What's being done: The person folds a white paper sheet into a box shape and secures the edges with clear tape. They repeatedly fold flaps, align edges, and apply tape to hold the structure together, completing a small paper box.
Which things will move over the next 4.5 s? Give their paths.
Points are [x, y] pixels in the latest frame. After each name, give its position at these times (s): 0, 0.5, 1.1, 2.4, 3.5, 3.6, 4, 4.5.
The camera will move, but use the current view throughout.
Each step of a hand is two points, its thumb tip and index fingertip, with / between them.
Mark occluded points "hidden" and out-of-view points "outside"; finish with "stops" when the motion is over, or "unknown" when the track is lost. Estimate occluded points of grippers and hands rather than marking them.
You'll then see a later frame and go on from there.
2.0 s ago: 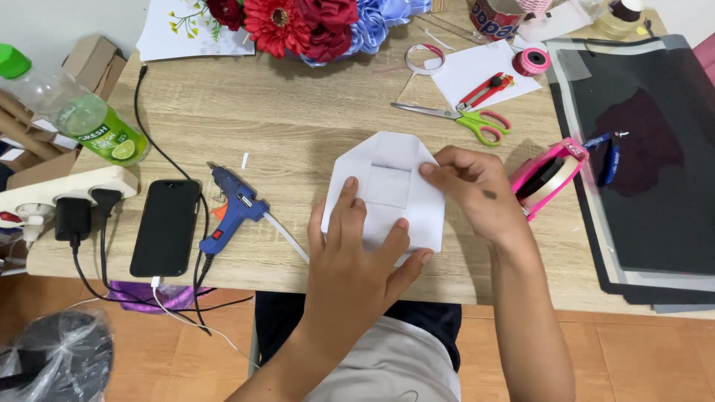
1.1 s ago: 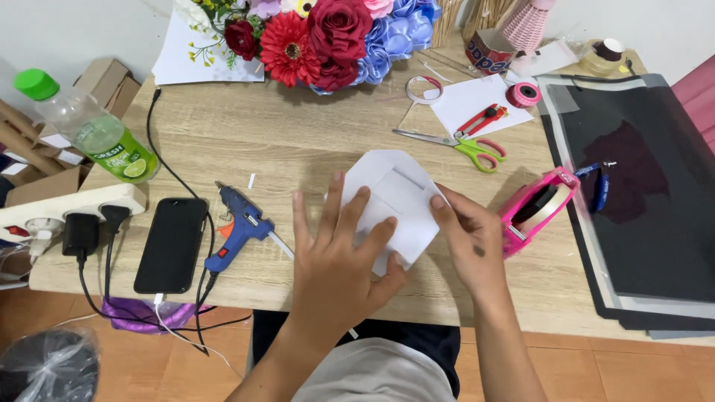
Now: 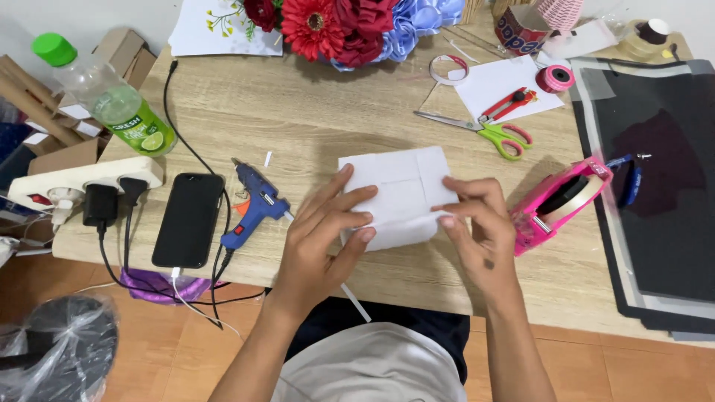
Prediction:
white paper-wrapped box: [397, 198] [410, 211] [411, 212] [409, 217] [400, 214] [402, 212] [403, 213] [407, 215]
left hand: [370, 227]/[368, 227] [370, 214]/[378, 223] [380, 208]/[372, 225] [385, 221]/[370, 186] [418, 270]/[402, 238] [415, 261]/[403, 241] [409, 258]/[405, 242] [413, 261]/[404, 248]
right hand: [443, 216]/[436, 210] [451, 228]/[448, 221] [453, 223]/[455, 219] [451, 243]/[435, 249] [407, 268]/[408, 257] [407, 263]/[410, 262] [417, 256]/[406, 260] [480, 228]/[481, 222]

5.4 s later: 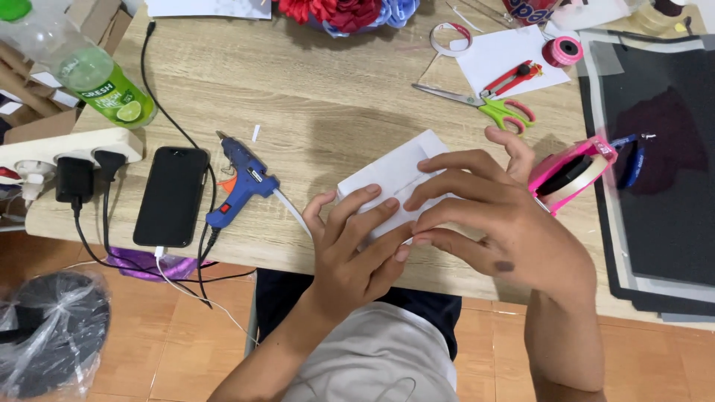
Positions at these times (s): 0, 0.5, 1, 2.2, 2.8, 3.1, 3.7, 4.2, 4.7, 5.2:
white paper-wrapped box: [400, 188] [393, 197] [396, 198] [404, 193] [426, 157] [433, 141] [437, 138] [437, 139] [439, 139] [443, 146]
pink tape dispenser: [570, 174] [570, 174] [570, 174] [570, 174] [558, 183] [496, 165] [497, 165] [495, 166] [498, 167] [486, 177]
left hand: [403, 244]/[412, 229] [407, 240]/[367, 234] [403, 242]/[387, 233] [412, 242]/[405, 236] [436, 212]/[447, 188] [443, 194]/[473, 196] [482, 201]/[471, 193] [479, 199]/[469, 193] [476, 199]/[470, 192] [453, 205]/[454, 177]
right hand: [415, 234]/[420, 237] [398, 217]/[409, 212] [389, 213]/[397, 169] [425, 169]/[437, 133] [516, 193]/[556, 200] [473, 209]/[540, 188] [506, 181]/[528, 161] [499, 213]/[538, 188] [486, 228]/[493, 204] [495, 237]/[556, 161]

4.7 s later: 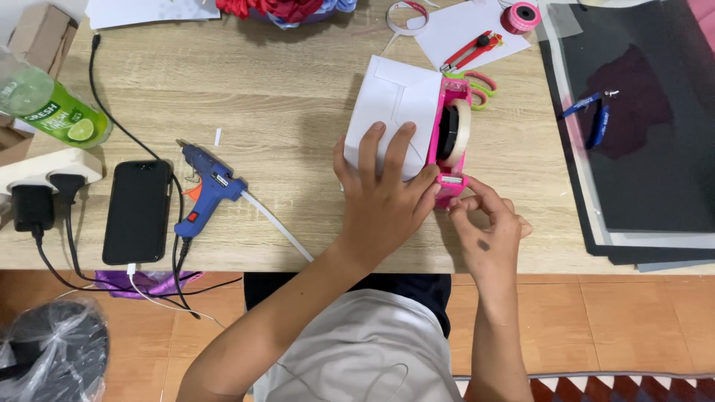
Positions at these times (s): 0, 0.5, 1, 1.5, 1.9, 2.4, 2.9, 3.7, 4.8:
pink tape dispenser: [451, 140] [439, 150] stops
piece of clear tape: hidden [444, 202] [398, 168] [397, 162] [397, 160] hidden hidden hidden hidden
left hand: [437, 174]/[429, 168] [412, 183]/[406, 155] [399, 183]/[388, 163] [402, 184]/[394, 170] [403, 183]/[401, 170] [398, 183]/[401, 173] [397, 183]/[406, 168] [394, 182]/[402, 170] [395, 183]/[398, 178]
right hand: [455, 203]/[460, 178] [452, 209]/[500, 125] [426, 164]/[448, 85] [423, 154]/[447, 74] [424, 150]/[445, 73] [413, 114]/[403, 67] [401, 150]/[385, 131] [383, 123]/[385, 132] [384, 122]/[395, 41]

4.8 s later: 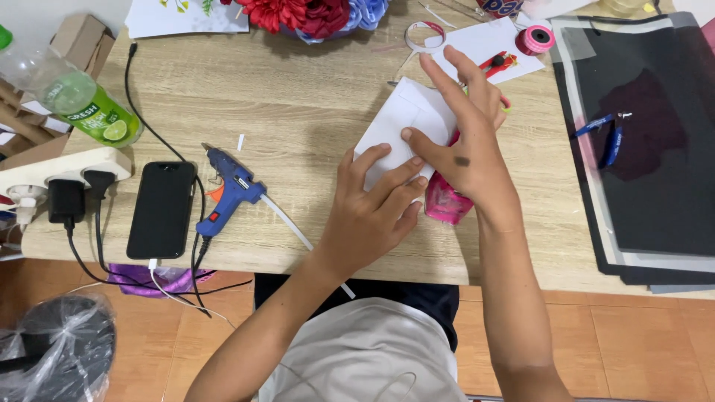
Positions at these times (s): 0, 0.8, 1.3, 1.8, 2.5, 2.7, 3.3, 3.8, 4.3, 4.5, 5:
white paper-wrapped box: [403, 136] [395, 140] [392, 134] [389, 135] [369, 146] stops
pink tape dispenser: [456, 174] [456, 174] [456, 174] [456, 174] [456, 174] [456, 174] [496, 172] [484, 174] [473, 168] stops
piece of clear tape: hidden hidden hidden hidden hidden hidden hidden hidden [409, 237] [407, 243] [388, 199]
left hand: [413, 193]/[417, 188] [448, 229]/[419, 190] [460, 216]/[397, 157] [453, 213]/[400, 151] [358, 171]/[372, 151] [445, 232]/[465, 216] [478, 202]/[476, 166] [433, 221]/[431, 220] [409, 239]/[403, 244] [406, 248]/[404, 250] [322, 207]/[315, 190]
right hand: [406, 134]/[420, 60] [425, 107]/[420, 73] [426, 111]/[408, 83] [425, 114]/[412, 90] [480, 221]/[453, 210] [498, 213]/[522, 189] [464, 225]/[469, 220] [459, 222]/[469, 217] [442, 243]/[470, 213] [414, 247]/[415, 208] [400, 190]/[399, 184]

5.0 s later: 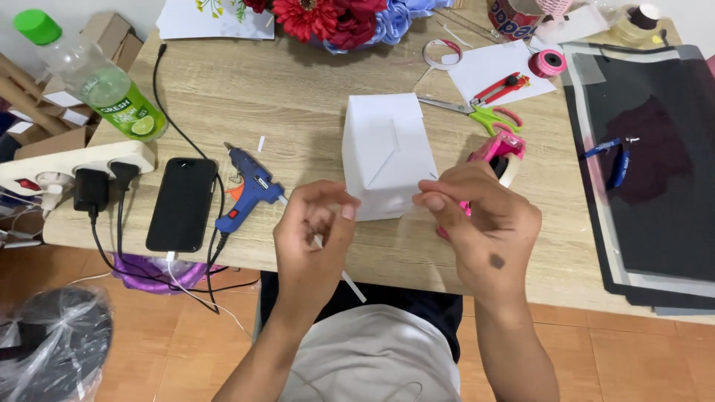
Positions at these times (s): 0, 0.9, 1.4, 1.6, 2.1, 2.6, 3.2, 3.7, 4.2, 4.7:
piece of clear tape: [416, 201] [389, 147] [393, 143] [394, 144] [394, 142] [395, 138] hidden hidden hidden hidden
left hand: [349, 206]/[342, 190] [374, 199]/[365, 162] [375, 198]/[369, 173] [376, 198]/[370, 175] [377, 197]/[381, 174] [377, 196]/[380, 178] [384, 196]/[372, 179] [411, 182]/[399, 152] [414, 198]/[392, 161] [349, 172]/[368, 147]
right hand: [428, 193]/[426, 188] [392, 134]/[394, 131] [399, 128]/[399, 126] [402, 126]/[400, 125] [399, 126]/[397, 124] [401, 127]/[398, 121] [400, 129]/[462, 68] [409, 134]/[427, 91] [410, 134]/[412, 107] [415, 185]/[411, 146]

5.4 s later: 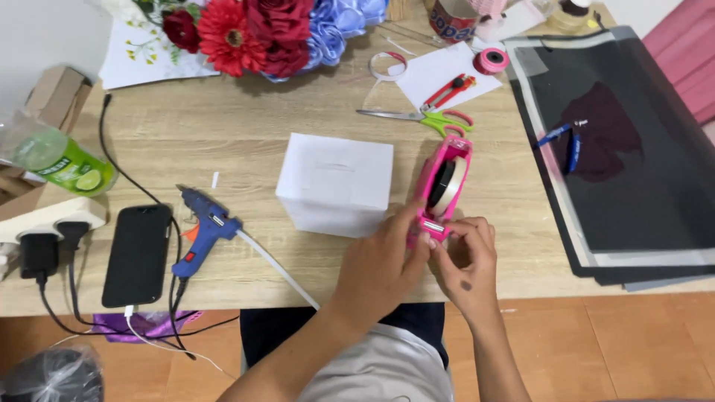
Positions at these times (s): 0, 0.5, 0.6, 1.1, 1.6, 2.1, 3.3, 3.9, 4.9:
pink tape dispenser: [441, 191] [450, 201] [448, 202] [441, 205] [436, 208] [403, 217] stops
piece of clear tape: hidden hidden hidden [419, 257] [368, 258] [331, 248] [306, 164] [302, 166] hidden
left hand: [425, 238]/[425, 196] [437, 224]/[431, 184] [437, 223]/[432, 187] [415, 264]/[419, 258] [364, 264]/[365, 259] [332, 258]/[337, 264] [306, 226]/[302, 188] [304, 228]/[307, 198] [327, 215]/[309, 184]
right hand: [426, 239]/[438, 229] [423, 253]/[433, 249] [423, 253]/[434, 250] [421, 252]/[433, 247] [419, 256]/[447, 230] [332, 243]/[326, 233] [303, 155]/[303, 154] [298, 157]/[294, 154] [317, 157]/[308, 140]

